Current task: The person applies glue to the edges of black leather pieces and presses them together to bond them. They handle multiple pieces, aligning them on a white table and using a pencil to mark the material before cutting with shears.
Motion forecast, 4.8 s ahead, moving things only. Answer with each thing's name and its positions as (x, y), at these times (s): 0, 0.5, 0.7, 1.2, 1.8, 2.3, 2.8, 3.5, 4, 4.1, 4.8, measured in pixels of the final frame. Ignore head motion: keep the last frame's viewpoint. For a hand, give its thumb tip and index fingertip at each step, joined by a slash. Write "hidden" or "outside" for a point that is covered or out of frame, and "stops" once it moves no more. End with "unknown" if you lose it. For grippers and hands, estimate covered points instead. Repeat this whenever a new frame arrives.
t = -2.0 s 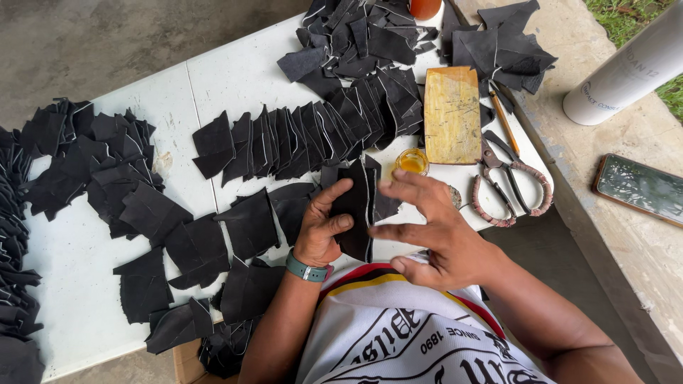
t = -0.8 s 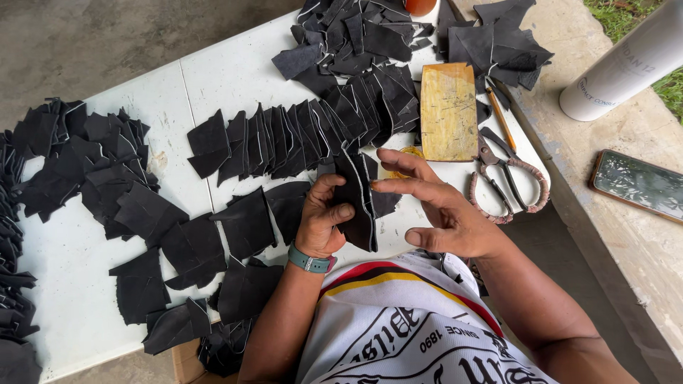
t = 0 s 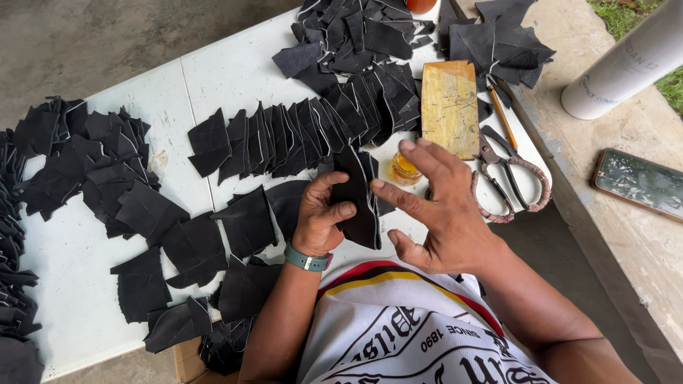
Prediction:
stack of white-edged black leather pieces: (357, 198) (359, 199) (353, 193) (346, 187) (348, 188) (336, 194) (346, 196) (338, 193) (344, 197) (343, 194) (341, 200)
left hand: (351, 208)/(345, 179) (355, 211)/(349, 179) (348, 204)/(341, 174) (342, 197)/(332, 168) (343, 200)/(334, 168) (331, 206)/(323, 174) (344, 206)/(334, 174) (333, 205)/(326, 171) (339, 207)/(332, 175) stops
right hand: (392, 233)/(380, 188) (389, 219)/(375, 173) (389, 239)/(372, 203) (397, 275)/(384, 250) (378, 240)/(369, 206) (400, 192)/(406, 165) (411, 251)/(385, 211) (399, 301)/(372, 263) (394, 274)/(369, 221) (395, 292)/(363, 246) (381, 265)/(365, 221)

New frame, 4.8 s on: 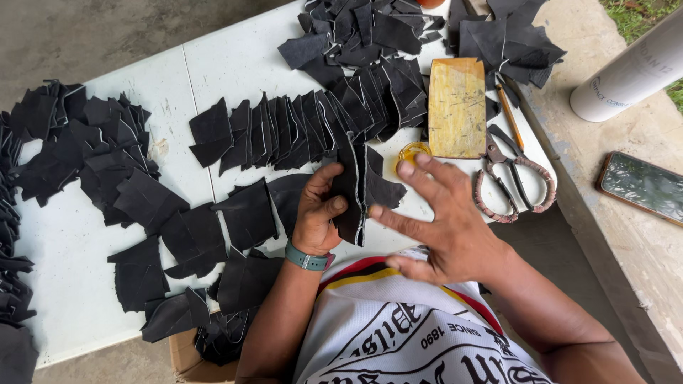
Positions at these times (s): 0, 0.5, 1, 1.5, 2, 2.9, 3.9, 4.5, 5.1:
stack of white-edged black leather pieces: (350, 192) (360, 206) (364, 209) (317, 197) (226, 164) (186, 176) (189, 183) stops
small glass glue jar: (413, 158) (413, 158) (413, 158) (413, 158) (413, 158) (413, 158) (419, 152) (416, 239) (410, 213)
dark glue-crusted jar lid: (447, 195) (447, 195) (447, 195) (447, 195) (447, 195) (447, 195) (481, 172) (438, 218) (420, 177)
left hand: (343, 201)/(342, 166) (348, 219)/(354, 180) (350, 224)/(360, 186) (311, 194)/(312, 168) (223, 160)/(213, 121) (193, 176)/(167, 167) (435, 172)/(411, 134) (412, 257)/(433, 229) (412, 221)/(421, 169)
right hand: (388, 259)/(374, 214) (401, 223)/(389, 177) (414, 201)/(400, 151) (441, 186)/(454, 131) (441, 187)/(474, 125) (337, 222)/(332, 157) (473, 193)/(487, 161) (450, 235)/(431, 200) (426, 180)/(432, 172)

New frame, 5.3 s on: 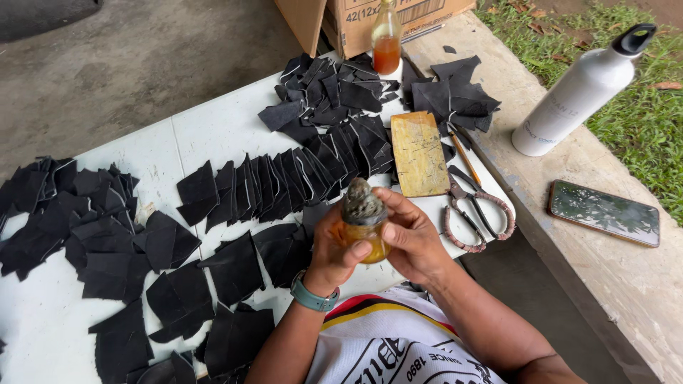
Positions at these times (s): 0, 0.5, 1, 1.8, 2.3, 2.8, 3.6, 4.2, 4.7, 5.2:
small glass glue jar: (365, 235) (359, 205) (392, 149) (383, 95) stops
dark glue-crusted jar lid: (363, 204) (367, 181) (417, 133) (383, 79) stops
left hand: (368, 244)/(372, 197) (383, 214)/(351, 166) (384, 213)/(341, 156) (324, 207)/(301, 185) (319, 234)/(305, 215) (321, 191)/(315, 152) (278, 176)/(329, 143) (287, 193)/(273, 144) (308, 166)/(298, 139) (236, 164)/(268, 118)
right hand: (389, 230)/(376, 195) (401, 216)/(400, 174) (386, 163)/(417, 112) (436, 58)/(434, 62) (415, 262)/(414, 222) (344, 319)/(333, 222) (310, 259)/(304, 266) (304, 242)/(293, 172) (326, 239)/(313, 219) (321, 238)/(306, 204)

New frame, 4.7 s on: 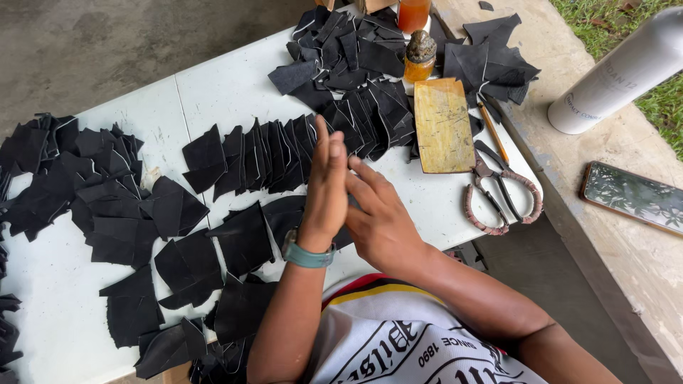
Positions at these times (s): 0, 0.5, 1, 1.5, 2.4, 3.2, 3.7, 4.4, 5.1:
left hand: (331, 146)/(319, 114) (255, 141)/(288, 91) (300, 158)/(291, 114) (310, 144)/(349, 111) (311, 151)/(317, 110) (307, 154)/(313, 110) (294, 141)/(335, 102) (418, 181)/(393, 139) (344, 193)/(340, 186)
right hand: (346, 222)/(333, 202) (343, 223)/(327, 186) (333, 230)/(321, 164) (356, 223)/(346, 219) (360, 207)/(350, 188) (332, 277)/(349, 176) (435, 231)/(390, 155) (498, 177)/(438, 132) (419, 245)/(412, 210)

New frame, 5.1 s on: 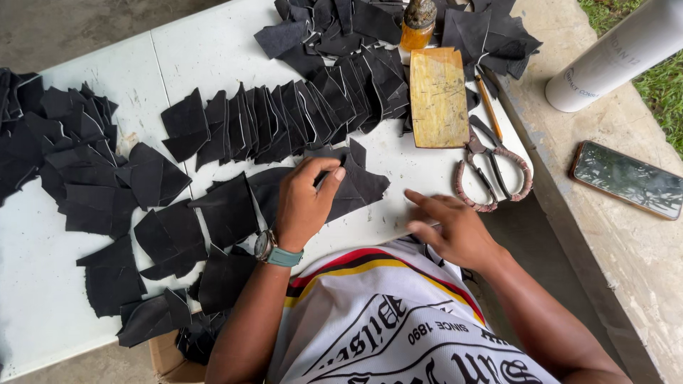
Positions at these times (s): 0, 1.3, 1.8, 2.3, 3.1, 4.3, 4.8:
yellow rectangular block: (439, 98) (439, 98) (439, 98) (431, 101) (360, 182) (360, 174) (360, 174)
bunch of dark gray leather pieces: (350, 182) (339, 185) (282, 131) (286, 102) (285, 96) (340, 91) (350, 94)
left hand: (339, 171)/(335, 163) (335, 193)/(309, 165) (281, 155)/(269, 127) (281, 108)/(266, 95) (278, 115)/(266, 102) (270, 105)/(266, 107) (349, 115)/(320, 89)
right hand: (414, 228)/(408, 191) (358, 185)/(373, 126) (385, 157)/(404, 103) (435, 157)/(416, 130) (396, 194)/(411, 140) (404, 112)/(412, 87) (377, 156)/(385, 119)

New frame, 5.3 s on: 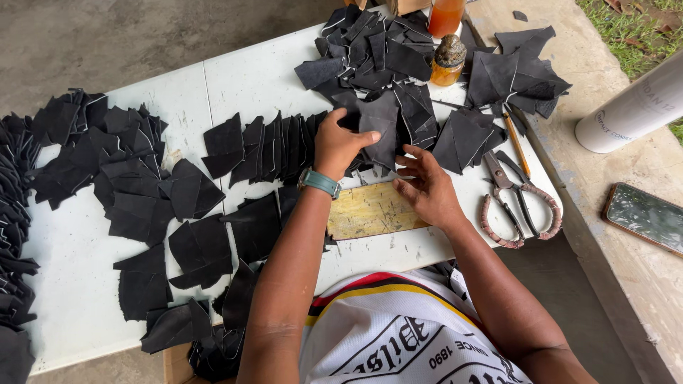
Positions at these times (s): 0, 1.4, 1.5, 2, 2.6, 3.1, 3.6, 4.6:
bunch of dark gray leather pieces: (374, 126) (342, 126) stops
tapered black leather piece: hidden (381, 209) (385, 216) (347, 195) (360, 206) (371, 214) (367, 227) (367, 227)
rectangular black leather piece: hidden hidden hidden (493, 201) (420, 208) (424, 214) (408, 217) (410, 217)
left hand: (375, 135)/(345, 111) (372, 216)/(369, 194) (377, 218)/(377, 202) (335, 197)/(331, 190) (351, 204)/(343, 185) (379, 197)/(364, 170) (397, 198)/(397, 184) (403, 198)/(401, 181)
right hand: (396, 183)/(406, 147) (397, 217)/(379, 182) (403, 215)/(385, 183) (501, 177)/(493, 175) (426, 197)/(422, 174) (434, 193)/(431, 182) (457, 219)/(456, 181) (463, 215)/(464, 178)

